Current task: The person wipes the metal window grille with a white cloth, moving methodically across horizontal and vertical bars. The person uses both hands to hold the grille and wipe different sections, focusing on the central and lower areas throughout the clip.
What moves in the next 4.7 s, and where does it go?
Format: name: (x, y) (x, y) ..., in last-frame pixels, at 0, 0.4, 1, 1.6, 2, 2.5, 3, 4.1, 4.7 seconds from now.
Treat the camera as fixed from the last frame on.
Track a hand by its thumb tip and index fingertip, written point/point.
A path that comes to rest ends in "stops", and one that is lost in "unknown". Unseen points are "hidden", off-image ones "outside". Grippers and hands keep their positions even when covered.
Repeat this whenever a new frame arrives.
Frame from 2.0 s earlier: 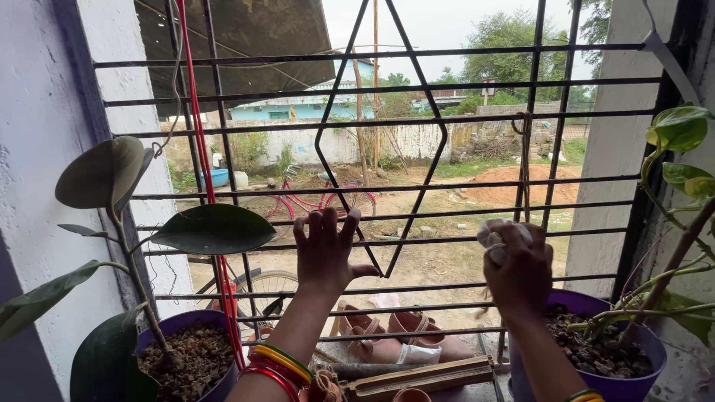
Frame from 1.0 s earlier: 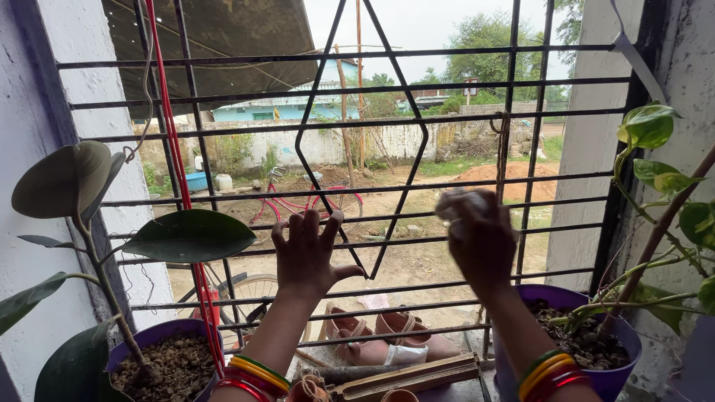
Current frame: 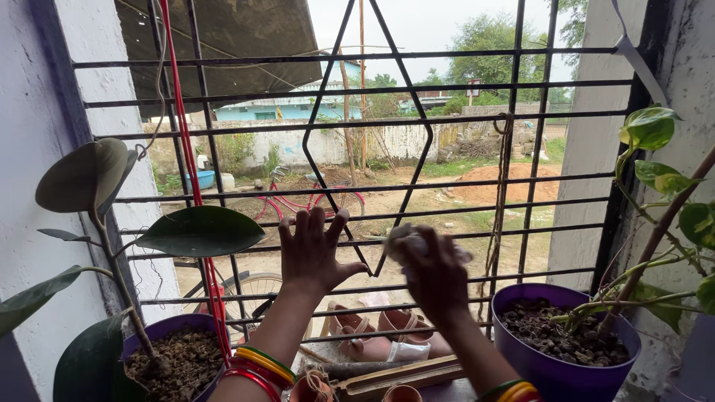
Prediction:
white cloth: (411, 246) (378, 252) (371, 256) (406, 187) (446, 119) (432, 121) (455, 72) (433, 93) (396, 97)
left hand: (363, 271)/(341, 214) (363, 268)/(342, 214) (357, 276)/(341, 211) (387, 185)/(349, 84) (395, 168)/(345, 85) (390, 157)/(345, 85) (383, 167)/(349, 84) (381, 165)/(361, 84) (385, 144)/(357, 87)
right hand: (407, 253)/(400, 242) (368, 269)/(363, 254) (370, 264)/(370, 249) (397, 195)/(393, 181) (431, 133)/(435, 113) (416, 128)/(414, 119) (446, 83)/(439, 62) (431, 108)/(410, 93) (387, 104)/(379, 101)

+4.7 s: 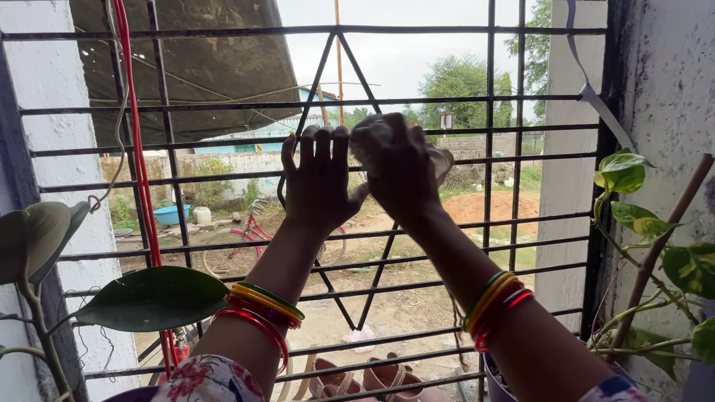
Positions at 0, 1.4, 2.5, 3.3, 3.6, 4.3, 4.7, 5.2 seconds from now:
white cloth: (378, 140) (468, 139) (444, 142) (412, 141) (453, 141) (480, 139) (452, 144) (399, 161)
right hand: (369, 146)/(361, 144) (456, 150)/(444, 137) (441, 155)/(437, 136) (411, 143)/(395, 132) (453, 143)/(440, 132) (474, 141)/(475, 124) (458, 158)/(447, 134) (397, 173)/(384, 150)

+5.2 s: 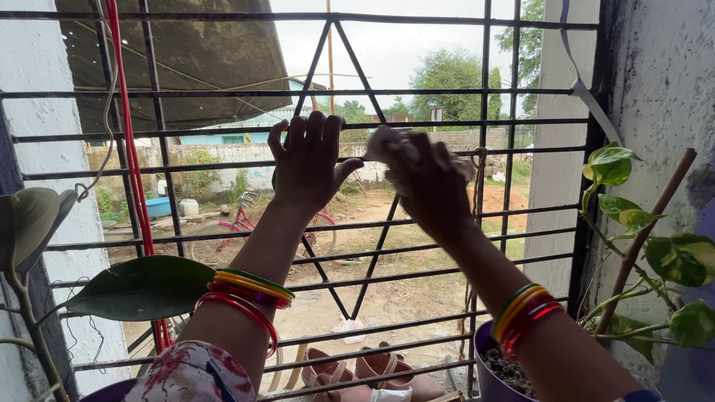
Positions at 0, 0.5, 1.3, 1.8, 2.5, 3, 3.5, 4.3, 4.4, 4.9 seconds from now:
white cloth: (394, 152) (398, 161) (457, 124) (464, 127) (375, 214) (391, 230) (396, 266) (376, 270) (393, 260) (428, 229)
left hand: (360, 166)/(337, 121) (359, 168)/(334, 122) (356, 168)/(330, 124) (356, 166)/(330, 130) (361, 286)/(337, 214) (341, 290)/(336, 223) (372, 315)/(367, 225) (388, 304)/(397, 296) (402, 296)/(386, 277) (343, 288)/(357, 217)
right hand: (392, 164)/(380, 141) (390, 179)/(389, 155) (454, 134)/(450, 108) (459, 133)/(459, 103) (373, 235)/(364, 206) (387, 261)/(386, 223) (397, 290)/(391, 259) (362, 309)/(363, 271) (387, 274)/(384, 247) (415, 229)/(409, 219)

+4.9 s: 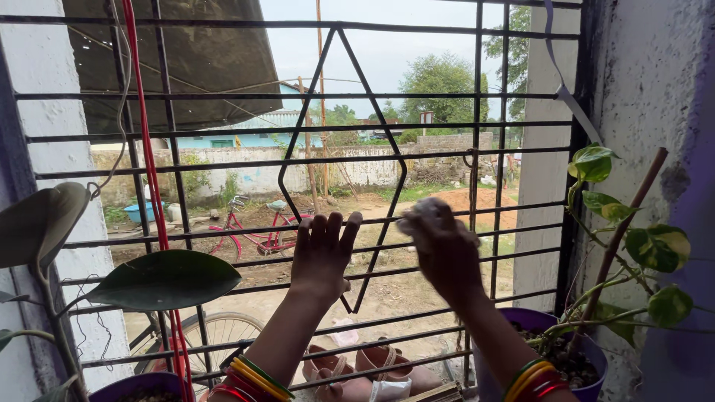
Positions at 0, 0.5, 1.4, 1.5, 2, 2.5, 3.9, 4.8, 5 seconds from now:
white cloth: (425, 222) (392, 216) (379, 226) (418, 215) (415, 217) (393, 224) (393, 251) (451, 243) (369, 263)
left hand: (342, 282)/(355, 212) (331, 276)/(348, 216) (323, 269)/(349, 216) (323, 269)/(349, 217) (325, 271)/(347, 217) (326, 273)/(347, 217) (333, 278)/(347, 217) (334, 275)/(347, 216) (335, 271)/(350, 215)
right hand: (412, 223)/(406, 213) (388, 221)/(397, 194) (371, 239)/(368, 231) (406, 222)/(406, 220) (405, 226)/(405, 224) (386, 239)/(382, 231) (388, 279)/(379, 248) (437, 262)/(443, 241) (343, 295)/(356, 280)

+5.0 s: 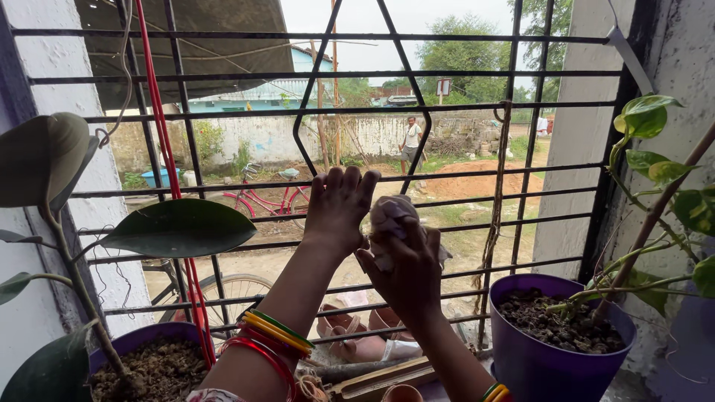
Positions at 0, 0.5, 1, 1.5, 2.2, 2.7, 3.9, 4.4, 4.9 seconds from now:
white cloth: (392, 227) (404, 228) (416, 231) (394, 207) (461, 203) (454, 199) (494, 169) (455, 175) (412, 181)
right hand: (365, 258)/(378, 244) (380, 242)/(400, 221) (399, 242)/(420, 218) (387, 218)/(383, 198) (458, 206)/(453, 191) (452, 210)/(452, 190) (475, 184)/(475, 160) unknown

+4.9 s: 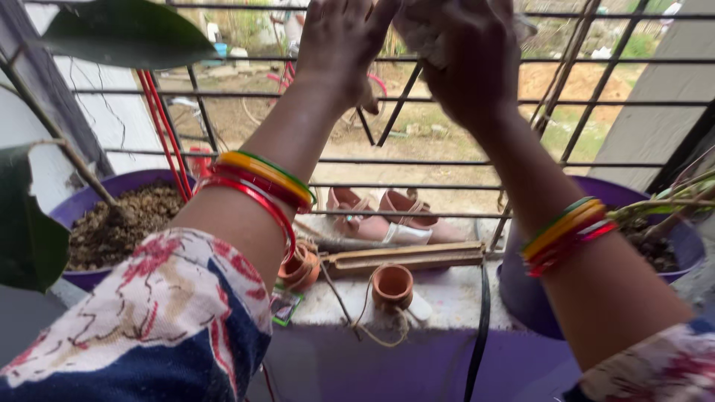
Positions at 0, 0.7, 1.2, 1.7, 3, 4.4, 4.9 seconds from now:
white cloth: (430, 28) (559, 11) (554, 26) (495, 76) (349, 179) (273, 153) (264, 146)
left hand: (372, 99)/(388, 9) (372, 116)/(393, 23) (362, 118)/(384, 33) (365, 116)/(382, 15) (368, 197)/(363, 120) (288, 165)/(293, 142) (276, 160)/(286, 138)
right hand: (437, 41)/(431, 15) (540, 17)/(537, 6) (527, 50)/(535, 19) (461, 107)/(490, 66) (356, 194)/(352, 148) (401, 179)/(401, 181) (399, 180)/(402, 181)

